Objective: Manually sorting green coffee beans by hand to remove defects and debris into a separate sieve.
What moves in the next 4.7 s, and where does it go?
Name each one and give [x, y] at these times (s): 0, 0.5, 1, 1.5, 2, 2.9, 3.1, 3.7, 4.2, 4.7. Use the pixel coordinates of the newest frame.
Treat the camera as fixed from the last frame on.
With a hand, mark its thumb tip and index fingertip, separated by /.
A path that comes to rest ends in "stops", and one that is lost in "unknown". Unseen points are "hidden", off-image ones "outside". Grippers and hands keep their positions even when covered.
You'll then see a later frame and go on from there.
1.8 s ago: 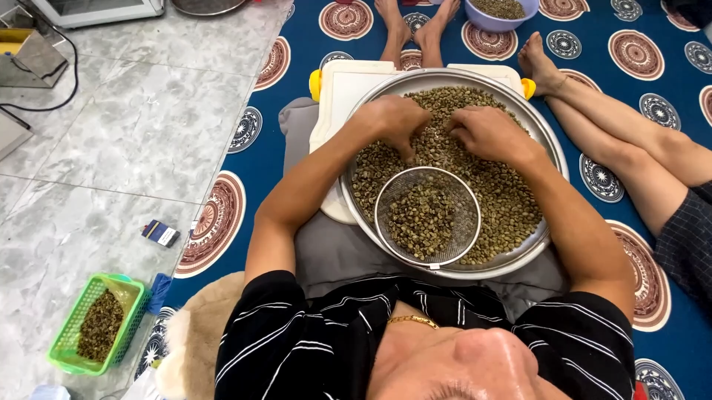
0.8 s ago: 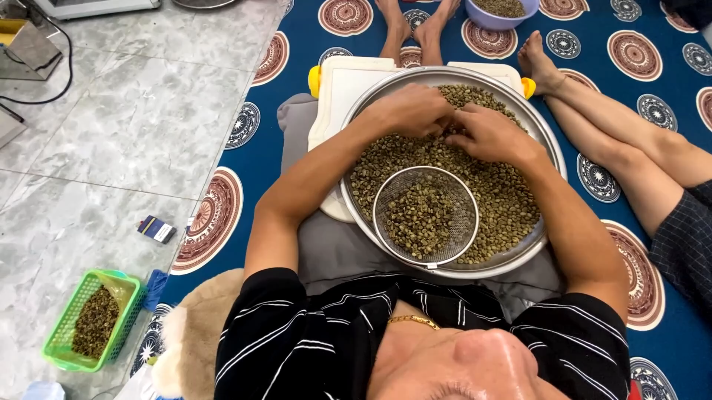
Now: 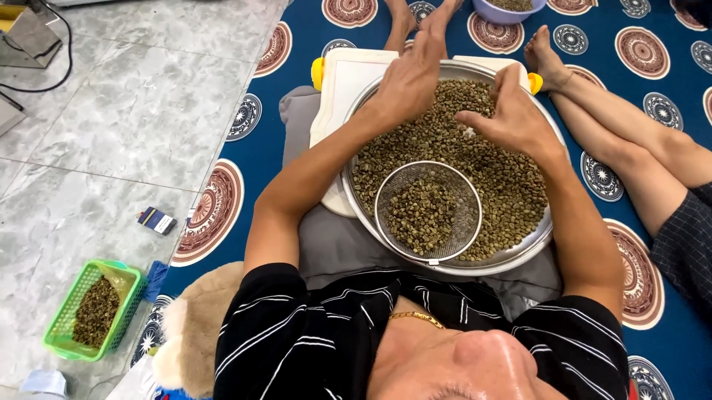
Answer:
pile of green coffee beans: [458, 156] [453, 142] [444, 146] [440, 154] stops
left hand: [417, 65]/[450, 1] [372, 150]/[390, 150] [398, 130]/[411, 133] [415, 144]/[430, 128] [423, 108]/[423, 110] [431, 107]/[430, 105] [427, 98]/[426, 100] [403, 122]/[405, 110] [395, 125]/[401, 123] [398, 107]/[410, 111]
right hand: [462, 114]/[496, 90] [508, 198]/[477, 188] [452, 133]/[437, 131] [460, 119]/[454, 104] [461, 133]/[458, 114] [438, 121]/[439, 111] [435, 122]/[436, 118] [454, 168]/[447, 164] [421, 145]/[421, 123] [439, 121]/[435, 112]

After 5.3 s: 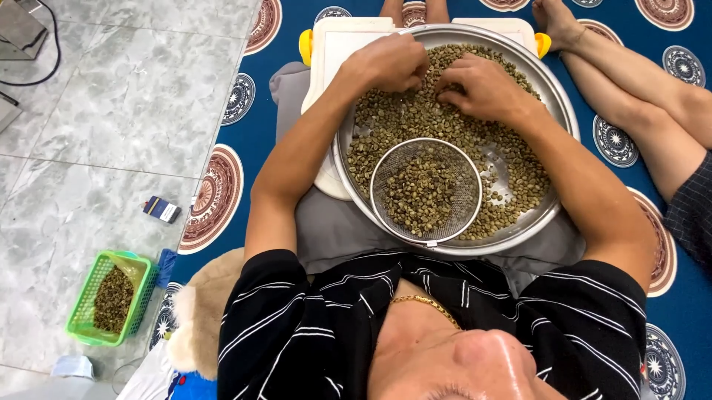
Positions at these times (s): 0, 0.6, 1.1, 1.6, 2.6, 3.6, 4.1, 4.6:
left hand: [409, 81]/[413, 82] [409, 76]/[421, 76] [400, 94]/[405, 103] [411, 86]/[423, 94] [416, 96]/[423, 89] [410, 117]/[407, 112] [424, 87]/[418, 92] [429, 146]/[442, 141]
right hand: [444, 97]/[443, 91] [447, 98]/[447, 91] [445, 116]/[444, 93] [450, 108]/[448, 94] [452, 111]/[448, 97] [454, 112]/[454, 102] [455, 94]/[459, 91] [466, 110]/[456, 104]

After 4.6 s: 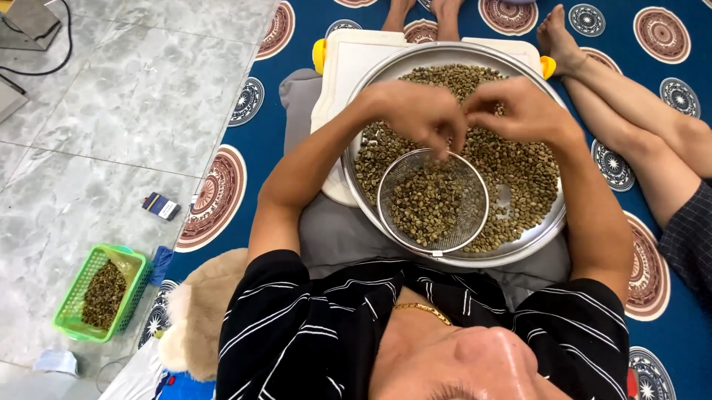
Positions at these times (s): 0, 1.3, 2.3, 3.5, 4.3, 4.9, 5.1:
pile of green coffee beans: [463, 146] [461, 144] [461, 140] [459, 135] stops
left hand: [438, 156]/[450, 153] [447, 133]/[451, 139] [423, 122]/[421, 117] [434, 101]/[447, 88] [433, 104]/[434, 97] [434, 98]/[431, 97] [438, 98]/[434, 95]
right hand: [475, 125]/[466, 118] [464, 125]/[468, 116] [456, 118]/[456, 100] [465, 103]/[466, 98] [456, 142]/[452, 140] [461, 106]/[465, 97] [463, 101]/[468, 97]

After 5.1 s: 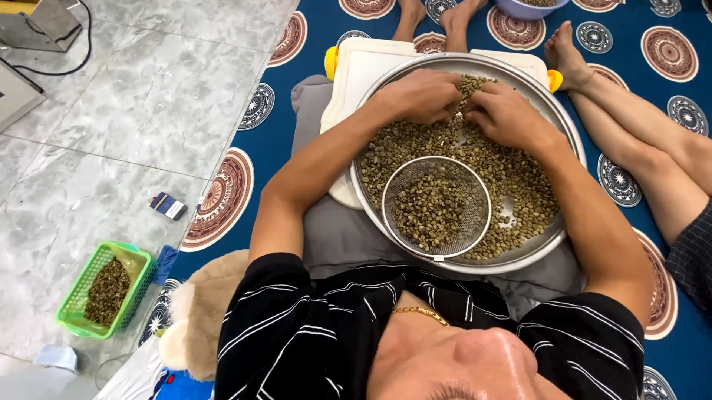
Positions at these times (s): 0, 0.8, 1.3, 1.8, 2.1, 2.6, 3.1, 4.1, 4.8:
left hand: [445, 113]/[440, 111] [468, 128]/[469, 127] [439, 104]/[440, 108] [440, 100]/[437, 105] [441, 94]/[442, 98] [462, 125]/[463, 128] [436, 104]/[442, 106] [440, 108]/[448, 105] [467, 156]/[473, 157]
right hand: [469, 117]/[473, 113] [484, 116]/[481, 112] [458, 160]/[455, 155] [475, 120]/[478, 114] [452, 134]/[460, 112] [459, 117]/[465, 112] [461, 118]/[467, 103] [464, 122]/[468, 117] [487, 95]/[484, 95]

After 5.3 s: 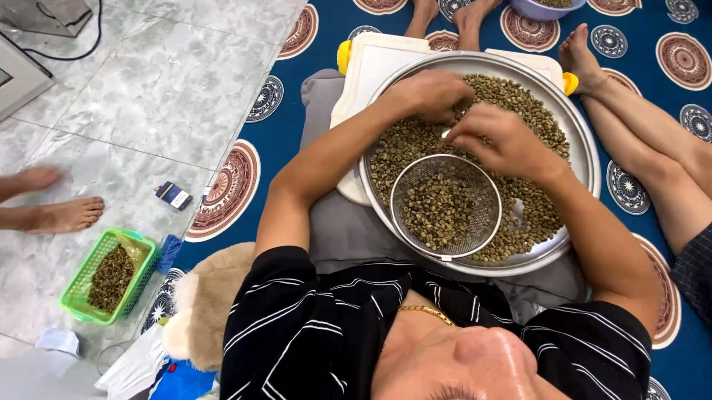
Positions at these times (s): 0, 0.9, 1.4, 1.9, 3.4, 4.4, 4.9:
left hand: [449, 123]/[456, 111] [464, 112]/[447, 107] [468, 120]/[472, 113] [439, 110]/[441, 112] [449, 82]/[508, 51] [457, 108]/[458, 108] [453, 89]/[459, 90]
right hand: [457, 142]/[454, 140] [482, 113]/[486, 111] [499, 108]/[490, 101] [468, 119]/[475, 115] [481, 129]/[477, 125] [483, 115]/[485, 105] [486, 105]/[480, 102]

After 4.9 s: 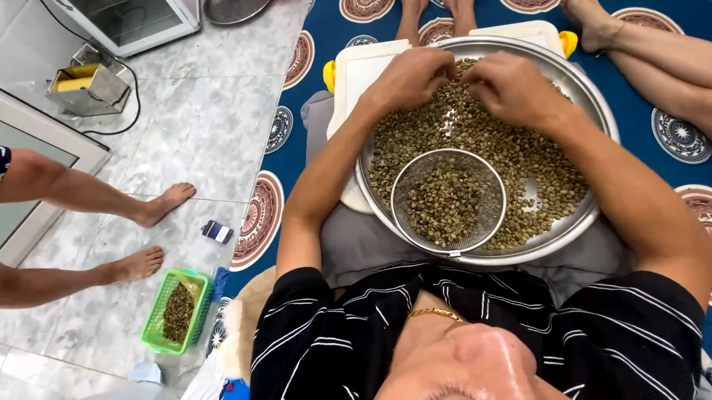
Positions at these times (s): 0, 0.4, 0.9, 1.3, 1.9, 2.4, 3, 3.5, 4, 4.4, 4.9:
left hand: [440, 77]/[445, 77] [449, 118]/[452, 107] [435, 91]/[438, 91] [439, 133]/[437, 123] [452, 101]/[461, 92] [449, 74]/[453, 78] [460, 145]/[471, 145] [430, 73]/[443, 75] [446, 79]/[440, 79] [440, 89]/[431, 85] [462, 145]/[465, 149]
right hand: [475, 86]/[467, 84] [473, 90]/[475, 93] [466, 120]/[469, 113] [475, 107]/[472, 105] [463, 162]/[450, 152] [470, 111]/[475, 110] [468, 101]/[470, 93] [478, 77]/[481, 75] [460, 120]/[449, 119] [444, 87]/[449, 72] [449, 89]/[450, 76]

